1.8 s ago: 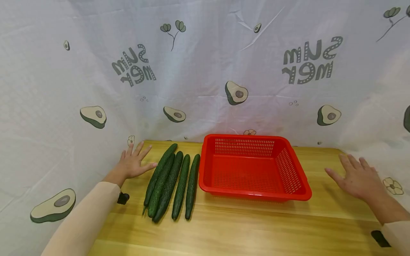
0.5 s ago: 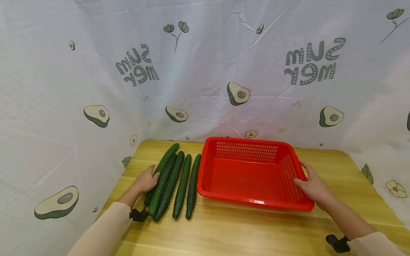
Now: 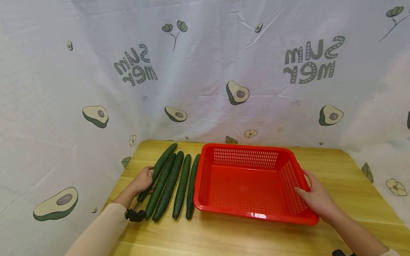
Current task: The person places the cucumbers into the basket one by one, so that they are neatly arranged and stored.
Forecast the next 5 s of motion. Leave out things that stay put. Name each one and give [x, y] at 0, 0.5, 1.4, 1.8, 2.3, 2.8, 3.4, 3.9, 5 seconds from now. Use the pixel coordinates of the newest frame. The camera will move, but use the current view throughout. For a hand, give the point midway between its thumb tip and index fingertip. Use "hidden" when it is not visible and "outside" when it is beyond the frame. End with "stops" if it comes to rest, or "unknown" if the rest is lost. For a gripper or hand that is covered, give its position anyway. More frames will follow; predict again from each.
long cucumber with stem: [157, 170] [153, 168] [198, 156] [219, 159] [233, 165] [240, 168] stops
left hand: [159, 170] [156, 174] [193, 164] [212, 164] [227, 166] [240, 168] [233, 163] [231, 162] [188, 163]

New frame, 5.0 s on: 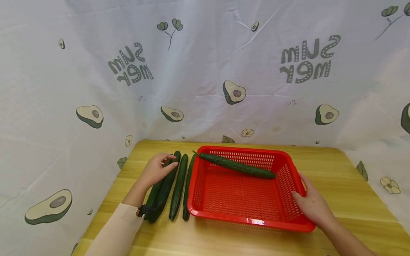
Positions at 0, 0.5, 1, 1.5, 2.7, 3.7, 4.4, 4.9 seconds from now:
thick dark green cucumber: [166, 187] [166, 187] [167, 184] [167, 184] [166, 167] [212, 160] [241, 171] [243, 174]
left hand: [184, 163] [174, 182] [174, 184] [176, 182] [173, 169] [209, 170] [238, 173] [246, 176]

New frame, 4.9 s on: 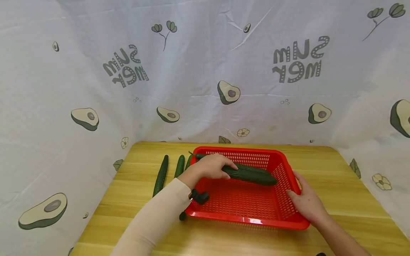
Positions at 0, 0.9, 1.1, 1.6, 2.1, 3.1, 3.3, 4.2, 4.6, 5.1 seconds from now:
left hand: [242, 176] [239, 175] [239, 176] [239, 176] [239, 173] [177, 173] [168, 182] [161, 189] [160, 186] [163, 181]

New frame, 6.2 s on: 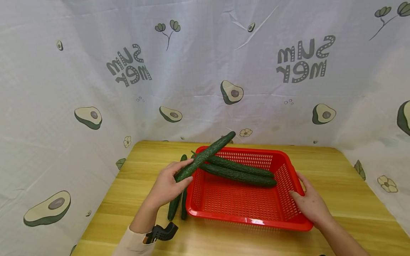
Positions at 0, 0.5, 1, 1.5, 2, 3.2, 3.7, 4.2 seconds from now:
green cucumber: [199, 160] [225, 174] [240, 178] [239, 180] [238, 180] [239, 186] stops
left hand: [200, 170] [219, 179] [241, 180] [240, 180] [232, 177] [222, 184] [221, 182] [225, 179]

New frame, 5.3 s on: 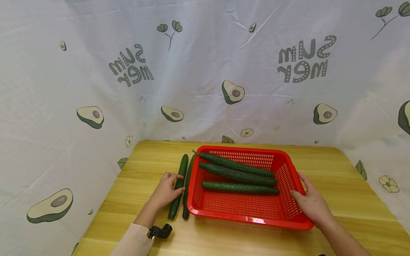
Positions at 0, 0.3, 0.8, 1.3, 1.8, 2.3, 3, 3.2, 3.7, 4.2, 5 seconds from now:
green cucumber: [179, 185] [175, 185] [170, 184] [165, 181] [166, 175] [172, 165] [213, 173] [226, 177] [247, 180] [243, 190] [242, 194]
left hand: [191, 184] [184, 184] [176, 186] [170, 182] [170, 177] [174, 170] [207, 177] [220, 177] [246, 177] [247, 187] [241, 194]

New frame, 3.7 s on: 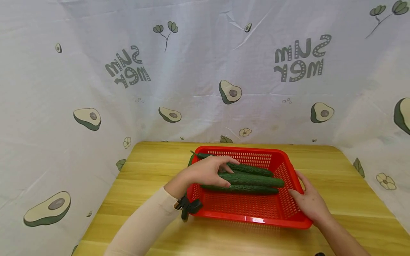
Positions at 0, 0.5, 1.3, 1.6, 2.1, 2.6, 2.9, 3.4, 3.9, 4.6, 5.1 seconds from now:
green cucumber: [245, 180] [241, 190] [241, 194] stops
slender green cucumber: [184, 215] [184, 215] [184, 215] [184, 215] [184, 215] [184, 215] [184, 215] [184, 185] [176, 183] [169, 179] [169, 174]
left hand: [244, 177] [246, 187] [240, 193] [241, 192] [253, 194] [242, 183] [213, 169] [197, 179] [185, 180] [174, 179] [175, 177]

